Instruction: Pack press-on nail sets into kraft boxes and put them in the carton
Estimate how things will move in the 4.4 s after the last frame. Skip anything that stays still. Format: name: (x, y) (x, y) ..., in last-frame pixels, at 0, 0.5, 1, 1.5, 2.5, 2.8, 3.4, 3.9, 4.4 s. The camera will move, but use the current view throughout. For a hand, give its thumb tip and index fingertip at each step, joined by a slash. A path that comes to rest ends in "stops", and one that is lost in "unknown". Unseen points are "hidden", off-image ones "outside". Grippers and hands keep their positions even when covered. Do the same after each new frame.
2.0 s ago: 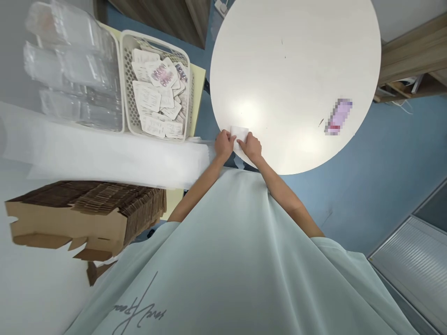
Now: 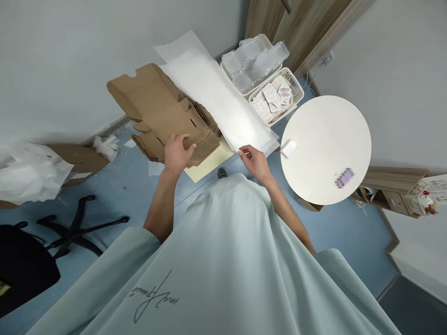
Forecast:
kraft mailer box: (159, 114) (159, 115) (160, 117) (170, 98) (345, 153) (319, 162) (313, 165) (314, 163) (308, 168)
left hand: (195, 145)/(192, 138) (190, 137)/(194, 140) (193, 142)/(199, 143) (165, 126)/(170, 117) (321, 171)/(324, 173) (299, 175)/(303, 178) (287, 172)/(292, 168) (290, 169)/(291, 167) (289, 168)/(294, 161)
right hand: (240, 152)/(238, 151) (211, 150)/(208, 142) (209, 154)/(204, 146) (206, 153)/(204, 145) (347, 174)/(346, 174) (321, 180)/(320, 182) (320, 171)/(322, 170) (311, 166)/(323, 162) (295, 180)/(311, 169)

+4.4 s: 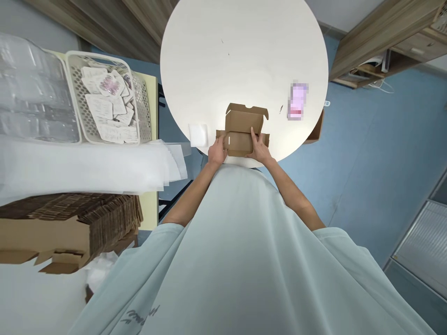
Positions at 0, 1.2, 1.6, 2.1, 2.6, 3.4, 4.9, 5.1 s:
left hand: (225, 149)/(227, 135) (219, 146)/(220, 145) (230, 146)/(227, 140) (226, 146)/(226, 148) (226, 147)/(226, 148) (226, 147)/(226, 148) (229, 148)/(229, 127) (228, 149)/(230, 127)
right hand: (240, 158)/(251, 127) (244, 152)/(249, 124) (243, 153)/(248, 125) (241, 155)/(249, 124) (244, 148)/(255, 124) (252, 145)/(254, 149) stops

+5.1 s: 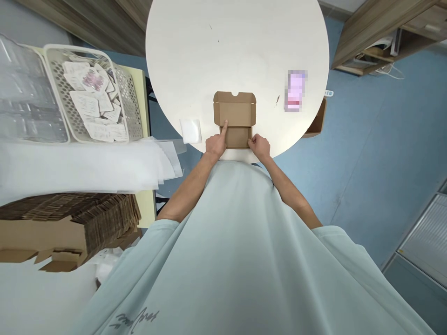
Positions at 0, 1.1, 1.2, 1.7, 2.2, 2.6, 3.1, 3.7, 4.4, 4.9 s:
white foam-wrapped nail set: (191, 130) (191, 131) (191, 131) (208, 141) (236, 141) (238, 133) (238, 130) (238, 131) (238, 131) hidden
kraft mailer box: (235, 122) (242, 128) (242, 128) (241, 127) (240, 124) (240, 124) (241, 122) (240, 127) (240, 120) (238, 122)
left hand: (223, 145)/(224, 121) (191, 138)/(182, 133) (191, 138)/(183, 134) (208, 144)/(197, 142) (234, 146)/(224, 144) (235, 139)/(229, 136) (233, 141)/(235, 128) (226, 140)/(226, 134) (230, 110)/(225, 97) (225, 128)/(223, 119)
right hand: (250, 140)/(251, 143) (256, 135)/(257, 140) (256, 137)/(256, 141) (245, 139)/(245, 143) (238, 142)/(247, 141) (241, 133)/(247, 133) (245, 133)/(244, 131) (249, 138)/(250, 142) (253, 108)/(256, 101) (253, 131)/(253, 125)

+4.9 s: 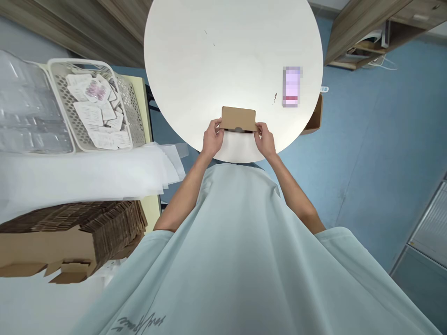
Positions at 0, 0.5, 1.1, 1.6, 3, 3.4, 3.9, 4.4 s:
kraft mailer box: (238, 120) (238, 130) (237, 130) (237, 129) (239, 136) (239, 137) (238, 139) (243, 154)
left hand: (225, 127)/(223, 120) (223, 141)/(227, 143) (221, 144)/(224, 137) (222, 142)/(224, 136) (223, 139)/(222, 136) (224, 142)/(222, 136) (224, 143)/(221, 137) (227, 156)/(227, 157)
right hand: (254, 128)/(252, 123) (246, 145)/(248, 142) (252, 143)/(249, 141) (249, 136)/(248, 136) (253, 132)/(252, 129) (253, 134)/(252, 131) (252, 135)/(251, 132) (259, 151)/(258, 153)

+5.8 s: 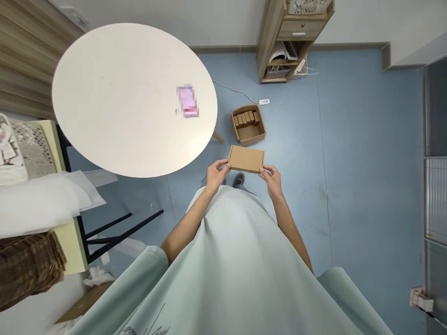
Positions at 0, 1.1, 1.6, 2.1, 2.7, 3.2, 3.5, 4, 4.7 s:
kraft mailer box: (247, 159) (245, 103) (245, 108) (243, 120) (238, 127) (234, 123) (235, 123) (235, 123) hidden
left hand: (230, 163)/(228, 161) (237, 123)/(237, 124) unknown
right hand: (260, 167)/(263, 167) (247, 104)/(252, 113) (245, 120)/(248, 121) (243, 131)/(246, 131) (241, 134)/(240, 136) unknown

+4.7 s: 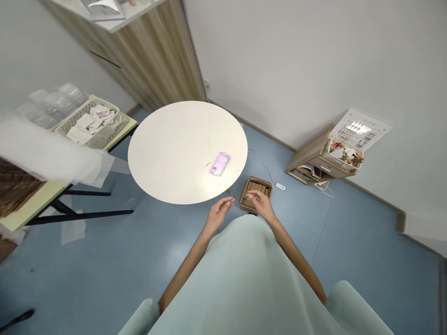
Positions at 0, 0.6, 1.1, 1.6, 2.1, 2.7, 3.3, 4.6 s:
white press-on nail card: hidden hidden hidden hidden (78, 134) (86, 132) (42, 135) (38, 151)
left hand: (232, 202)/(233, 200) (110, 214)/(128, 208) (57, 185)/(77, 185) (50, 157)/(61, 155) (76, 142)/(86, 137) (83, 142)/(94, 140) (52, 134)/(57, 136) (14, 135)/(64, 143)
right hand: (248, 195)/(246, 194) (139, 207)/(152, 205) (83, 172)/(100, 177) (79, 159)/(95, 164) (50, 153)/(73, 159) (45, 155)/(72, 162) (44, 145)/(70, 152) (27, 153)/(56, 164)

